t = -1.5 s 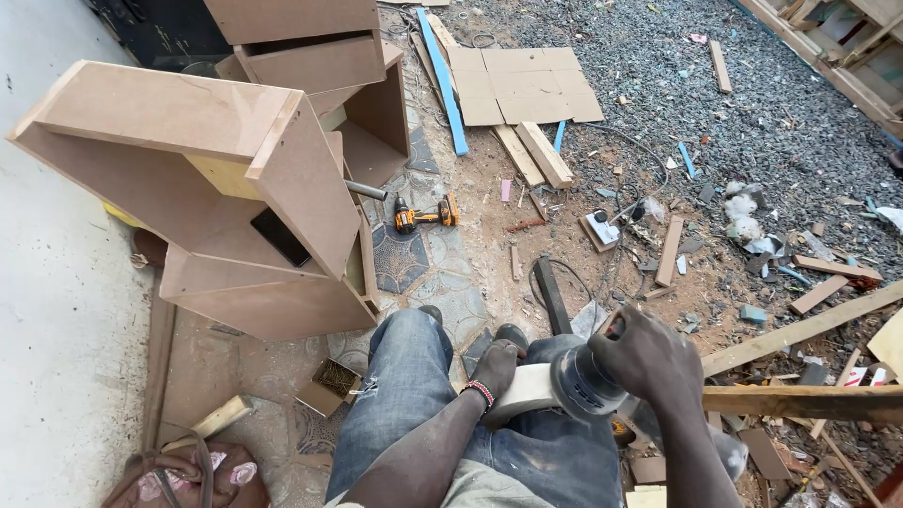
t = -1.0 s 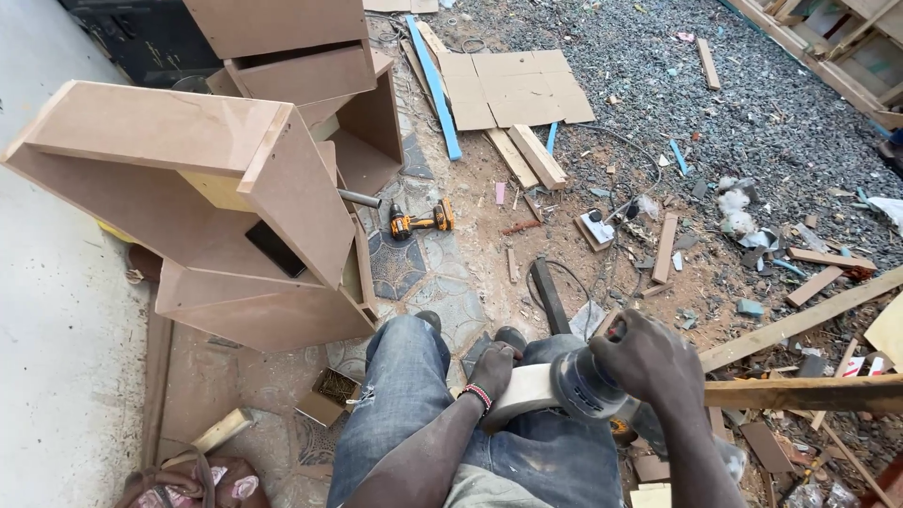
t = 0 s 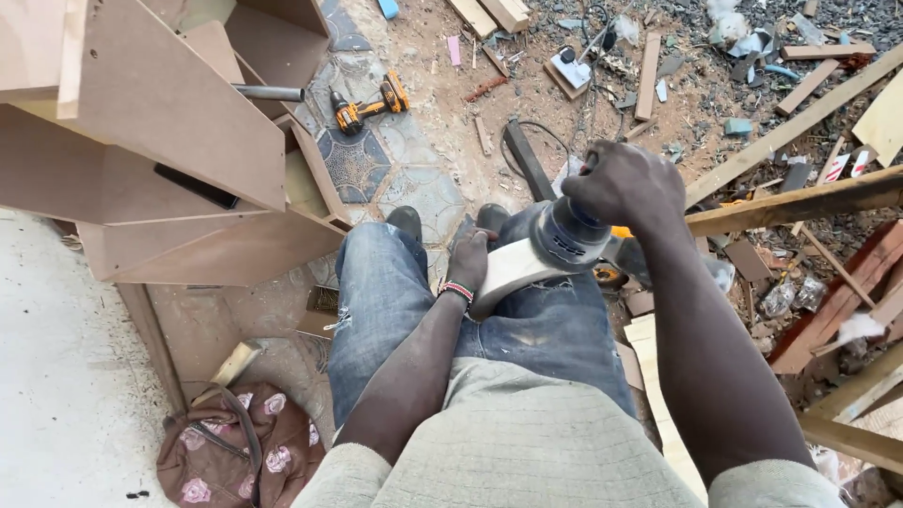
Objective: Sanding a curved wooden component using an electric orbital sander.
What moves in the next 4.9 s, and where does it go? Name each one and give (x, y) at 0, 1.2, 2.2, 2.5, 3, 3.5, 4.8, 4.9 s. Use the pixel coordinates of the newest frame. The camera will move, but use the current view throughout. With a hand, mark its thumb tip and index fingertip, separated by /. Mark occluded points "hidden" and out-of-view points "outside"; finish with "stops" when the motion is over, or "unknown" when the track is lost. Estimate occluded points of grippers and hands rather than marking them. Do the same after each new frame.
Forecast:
blue electric orbital sander: (576, 226) (688, 336) (711, 202) (710, 215) (642, 267) (634, 287) (608, 266) (600, 272)
curved wooden piece: (511, 268) (460, 279) (502, 275) (505, 272) (484, 275) (510, 262) stops
left hand: (484, 235)/(499, 235) (453, 276)/(480, 246) (568, 322)/(556, 273) (552, 314)/(550, 291) (530, 277)/(530, 259) (519, 253)/(526, 248) (529, 263)/(532, 257) (531, 262)/(534, 256)
right hand: (571, 181)/(592, 178) (708, 327)/(722, 330) (746, 204)/(780, 185) (753, 213)/(789, 153) (670, 263)/(676, 214) (649, 295)/(650, 233) (629, 274)/(626, 219) (620, 279)/(617, 226)

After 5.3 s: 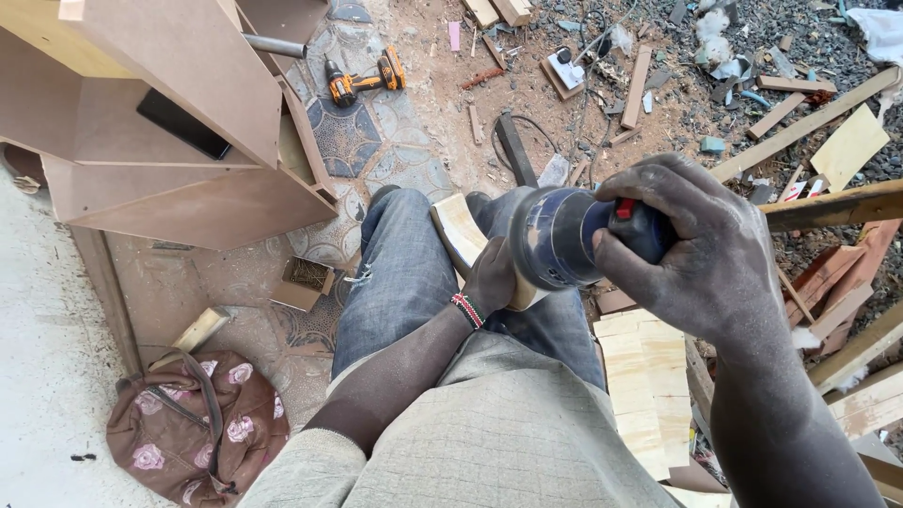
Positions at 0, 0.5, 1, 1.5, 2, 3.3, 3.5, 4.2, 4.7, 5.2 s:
blue electric orbital sander: (581, 237) (568, 234) (573, 221) (575, 217) (572, 219) (564, 218) (557, 216) (556, 216) (565, 210) (557, 222)
left hand: (519, 252)/(522, 243) (522, 256)/(525, 236) (521, 255)/(527, 235) (521, 251)/(527, 233) (519, 248)/(528, 233) (521, 251)/(521, 231) (521, 251)/(521, 229) (502, 226)/(523, 237) stops
right hand: (604, 239)/(609, 196) (583, 231)/(598, 179) (552, 230)/(598, 115) (568, 253)/(652, 80) (569, 249)/(646, 78) (622, 154)/(643, 183) (585, 174)/(629, 183) (579, 199)/(635, 138) (568, 210)/(612, 138) (562, 204)/(619, 144)

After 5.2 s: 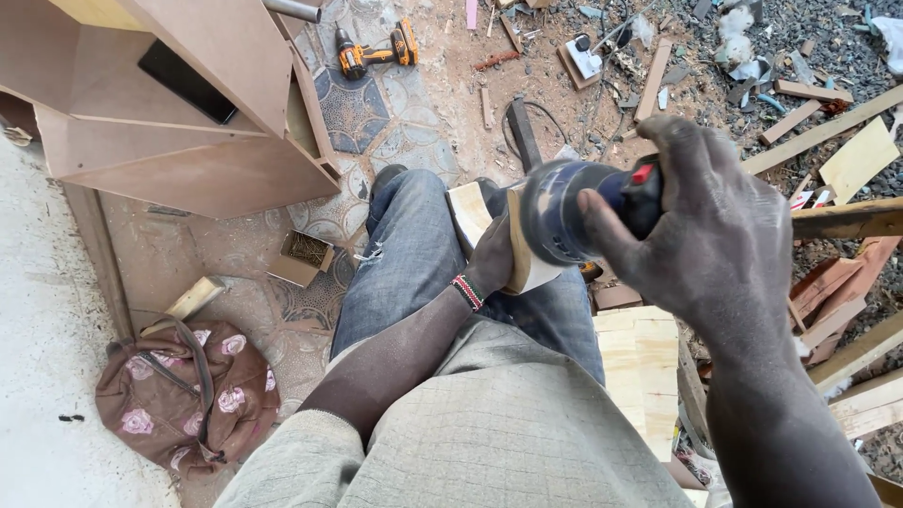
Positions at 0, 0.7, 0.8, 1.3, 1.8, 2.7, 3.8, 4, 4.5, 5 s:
blue electric orbital sander: (581, 209) (656, 272) (645, 265) (639, 235) (628, 246) (608, 244) (592, 247) (575, 246) (565, 238) (561, 213)
curved wooden piece: (487, 233) (515, 234) (515, 234) (518, 259) (517, 269) (515, 269) (495, 265) (490, 258) (486, 263) (504, 277)
left hand: (508, 206)/(529, 222) (498, 205)/(524, 217) (493, 205)/(526, 208) (512, 223)/(547, 253) (520, 231)/(546, 268) (522, 232)/(553, 258) (544, 270)/(545, 238) (529, 260)/(538, 255) (534, 287)/(537, 261) (531, 281)/(535, 265)
right hand: (589, 191)/(657, 130) (676, 276)/(721, 214) (661, 268)/(698, 211) (660, 236)/(690, 171) (650, 244)/(673, 187) (629, 247)/(647, 181) (615, 237)/(632, 204) (593, 236)/(612, 206) (593, 216)/(611, 193) (583, 176)/(605, 151)

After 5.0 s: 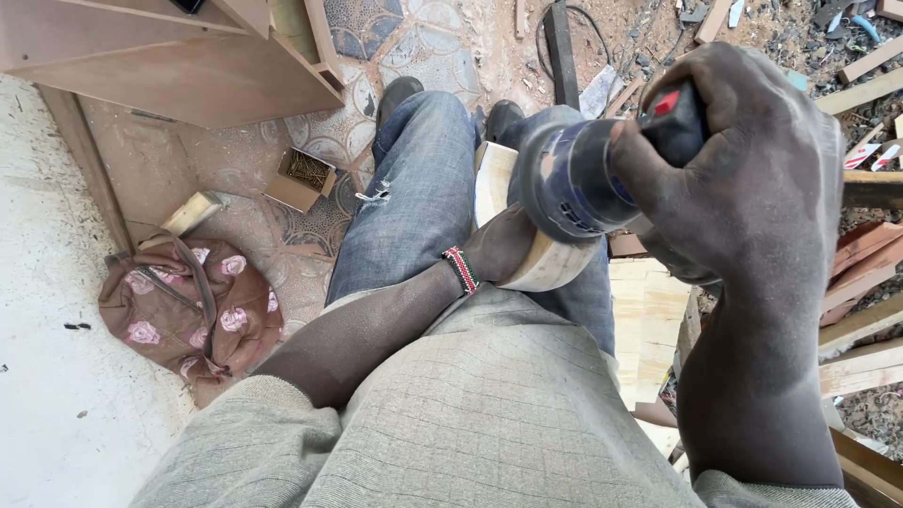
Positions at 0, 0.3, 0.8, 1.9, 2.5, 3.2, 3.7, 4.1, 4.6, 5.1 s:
blue electric orbital sander: (600, 169) (586, 172) (583, 160) (594, 176) (673, 234) (650, 209) (631, 204) (626, 183) (632, 196) (638, 180)
left hand: (545, 234)/(551, 216) (546, 228)/(552, 212) (546, 217)/(554, 205) (532, 183)/(554, 193) (535, 174)/(553, 200) (537, 182)/(556, 224) (541, 182)/(558, 226) (539, 183)/(565, 214) (540, 182)/(563, 216) (539, 181)/(557, 224)
right hand: (637, 124)/(674, 92) (610, 131)/(646, 97) (609, 123)/(646, 96) (622, 141)/(651, 117) (702, 220)/(744, 175) (676, 185)/(707, 159) (660, 185)/(691, 148) (657, 159)/(691, 124) (660, 177)/(690, 139) (668, 153)/(706, 120)

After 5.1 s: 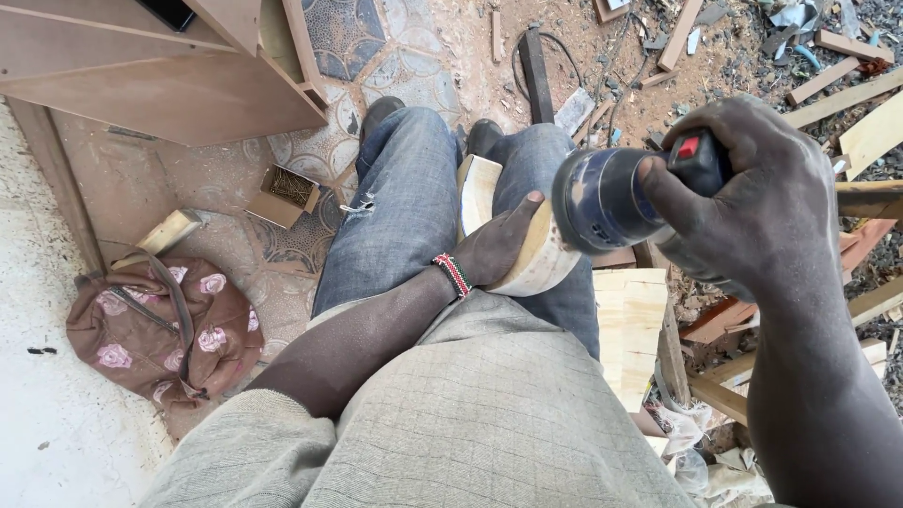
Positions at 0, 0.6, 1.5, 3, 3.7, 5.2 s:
blue electric orbital sander: (625, 195) (611, 197) (602, 197) (629, 215) (616, 231) (636, 217)
left hand: (530, 196)/(547, 238) (533, 199)/(549, 219) (547, 217)/(557, 183) (528, 187)/(544, 218) (527, 184)/(543, 221) (525, 184)/(541, 231)
right hand: (653, 169)/(687, 139) (651, 173)/(676, 154) (639, 174)/(667, 158) (665, 197)/(690, 182) (650, 221)/(674, 209) (675, 202)/(700, 185)

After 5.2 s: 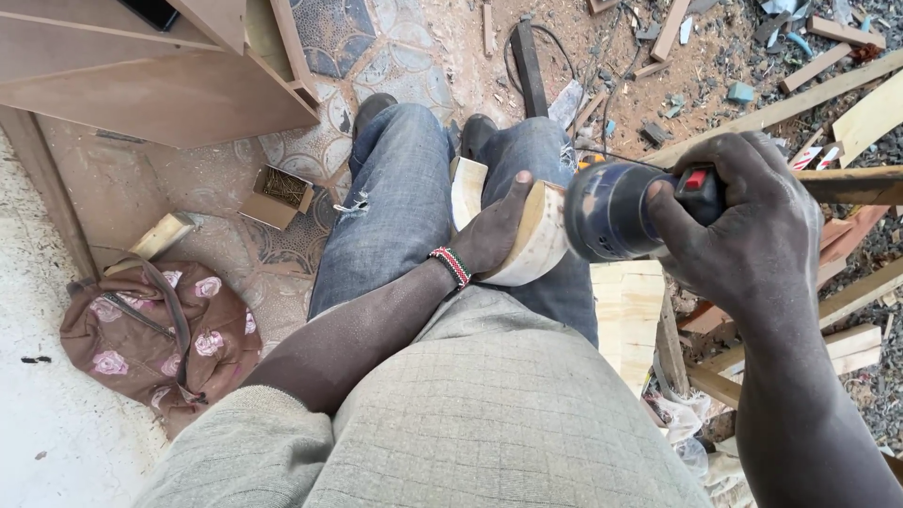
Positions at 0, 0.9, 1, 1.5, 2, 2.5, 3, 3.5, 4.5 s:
blue electric orbital sander: (632, 209) (623, 222) (638, 202) (713, 205) (744, 259) (700, 269) (641, 190) (626, 172) (595, 180)
curved wooden piece: (516, 229) (515, 228) (516, 228) (483, 197) (474, 206) (441, 216) stops
left hand: (520, 179)/(537, 225) (519, 179)/(540, 219) (519, 180)/(542, 211) (526, 206)/(509, 163) (558, 254)/(566, 223) (552, 263)/(538, 211) (564, 265)/(531, 213) (566, 266)/(525, 218) (564, 265)/(524, 207)
right hand: (671, 192)/(695, 174) (659, 206)/(682, 188) (677, 181)/(701, 167) (748, 194)/(779, 186) (787, 260)/(824, 243) (722, 267)/(763, 240) (657, 176)/(685, 146) (640, 142)/(657, 108) (614, 139)/(630, 104)

